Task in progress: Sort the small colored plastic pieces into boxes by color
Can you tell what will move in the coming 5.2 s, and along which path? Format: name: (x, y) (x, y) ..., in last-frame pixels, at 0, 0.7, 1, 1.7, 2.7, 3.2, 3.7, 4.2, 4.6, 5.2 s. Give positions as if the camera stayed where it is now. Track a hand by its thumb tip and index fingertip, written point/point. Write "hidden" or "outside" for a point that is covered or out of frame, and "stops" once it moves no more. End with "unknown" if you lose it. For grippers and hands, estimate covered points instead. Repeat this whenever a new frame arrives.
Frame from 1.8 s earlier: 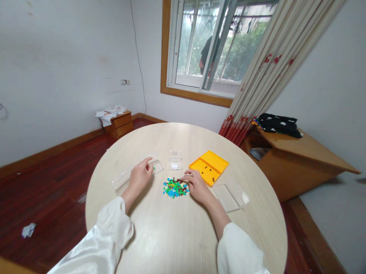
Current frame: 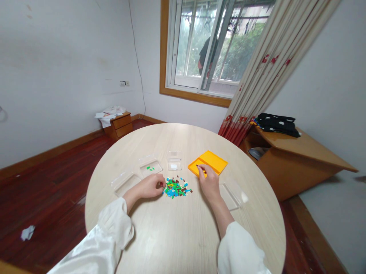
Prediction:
small brown plastic piece: hidden hidden hidden hidden hidden hidden hidden (184, 181) (183, 180) (204, 168)
small green plastic piece: (165, 185) (165, 183) (156, 167) hidden hidden hidden hidden hidden hidden hidden
left hand: (160, 189)/(164, 191) (162, 186)/(164, 188) (157, 169)/(159, 169) (152, 166)/(154, 162) (154, 167)/(156, 164) stops
right hand: (199, 168)/(197, 168) (208, 167)/(206, 159) (193, 175)/(186, 172) (185, 183)/(177, 183) (182, 184)/(180, 185) (183, 185)/(181, 186) (183, 185)/(180, 187) (185, 181)/(183, 183) (185, 180)/(183, 181) (206, 172)/(202, 167)

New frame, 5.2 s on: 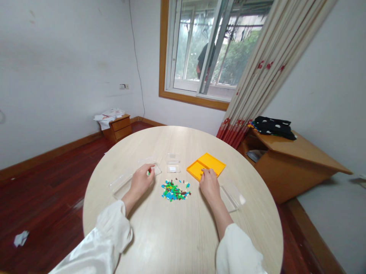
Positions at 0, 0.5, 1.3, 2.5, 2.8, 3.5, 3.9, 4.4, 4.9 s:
left hand: (153, 170)/(155, 167) (153, 170)/(155, 167) (159, 175)/(160, 177) (165, 187)/(167, 190) (166, 185)/(169, 187) (167, 186)/(169, 189) (156, 172)/(159, 172) (151, 171)/(154, 169) (159, 176)/(162, 177)
right hand: (205, 174)/(201, 169) (205, 175)/(203, 168) (202, 176)/(202, 167) (188, 178)/(182, 175) (182, 181)/(175, 177) (182, 183)/(175, 179) (183, 183)/(176, 178) (180, 183)/(176, 182) (179, 183)/(177, 184)

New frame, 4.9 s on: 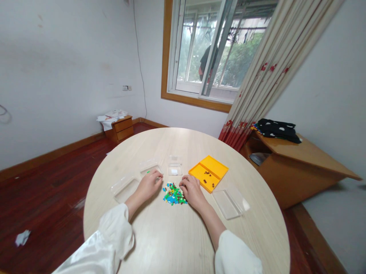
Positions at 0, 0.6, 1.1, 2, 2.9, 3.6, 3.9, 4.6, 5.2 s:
left hand: (161, 179)/(163, 180) (164, 181)/(165, 183) (167, 184)/(171, 183) (171, 188)/(174, 189) (171, 188)/(174, 191) (168, 187)/(173, 190) stops
right hand: (181, 186)/(179, 187) (181, 186)/(180, 187) (204, 173)/(203, 172) (179, 188)/(172, 184) (181, 185)/(179, 187) stops

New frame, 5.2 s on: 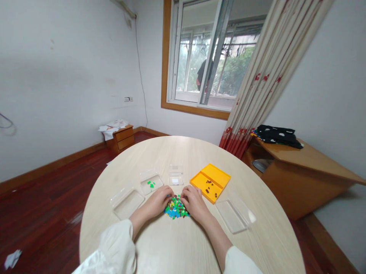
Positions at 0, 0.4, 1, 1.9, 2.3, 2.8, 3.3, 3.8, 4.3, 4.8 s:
small brown plastic piece: hidden (182, 192) (202, 180) hidden hidden hidden hidden hidden hidden hidden
left hand: (169, 197)/(173, 200) (165, 188)/(168, 189) (152, 182)/(155, 181) (167, 191)/(167, 196) (165, 195)/(168, 198) (161, 202)/(168, 203) (164, 203)/(168, 205) (166, 197)/(171, 197) (166, 199)/(170, 201) (169, 200)/(171, 202)
right hand: (183, 197)/(181, 199) (183, 192)/(181, 195) (204, 183)/(201, 181) (183, 200)/(179, 201) stops

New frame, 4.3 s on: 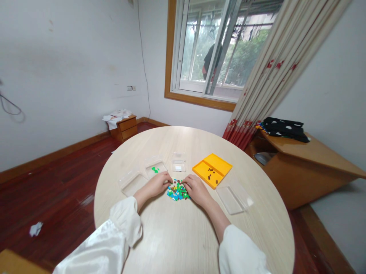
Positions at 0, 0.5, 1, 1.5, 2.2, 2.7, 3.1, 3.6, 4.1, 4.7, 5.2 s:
left hand: (170, 184)/(173, 185) (172, 184)/(174, 186) (173, 181)/(174, 184) (161, 169)/(164, 170) (158, 170)/(160, 169) (168, 175)/(170, 176) (170, 178)/(172, 180) (171, 183)/(174, 184) stops

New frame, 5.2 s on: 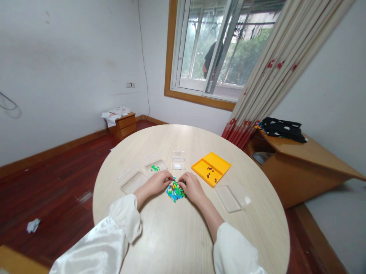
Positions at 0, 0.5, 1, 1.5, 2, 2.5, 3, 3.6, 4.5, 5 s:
small brown plastic piece: hidden hidden hidden (181, 176) (210, 168) hidden hidden hidden hidden hidden
right hand: (179, 182)/(178, 183) (180, 183)/(179, 182) (181, 183)/(179, 183) (185, 177)/(183, 177) (212, 169)/(210, 166) (188, 178)/(185, 179) (190, 179)/(184, 173) (189, 175)/(184, 168) (184, 175)/(178, 177) (190, 174)/(184, 174)

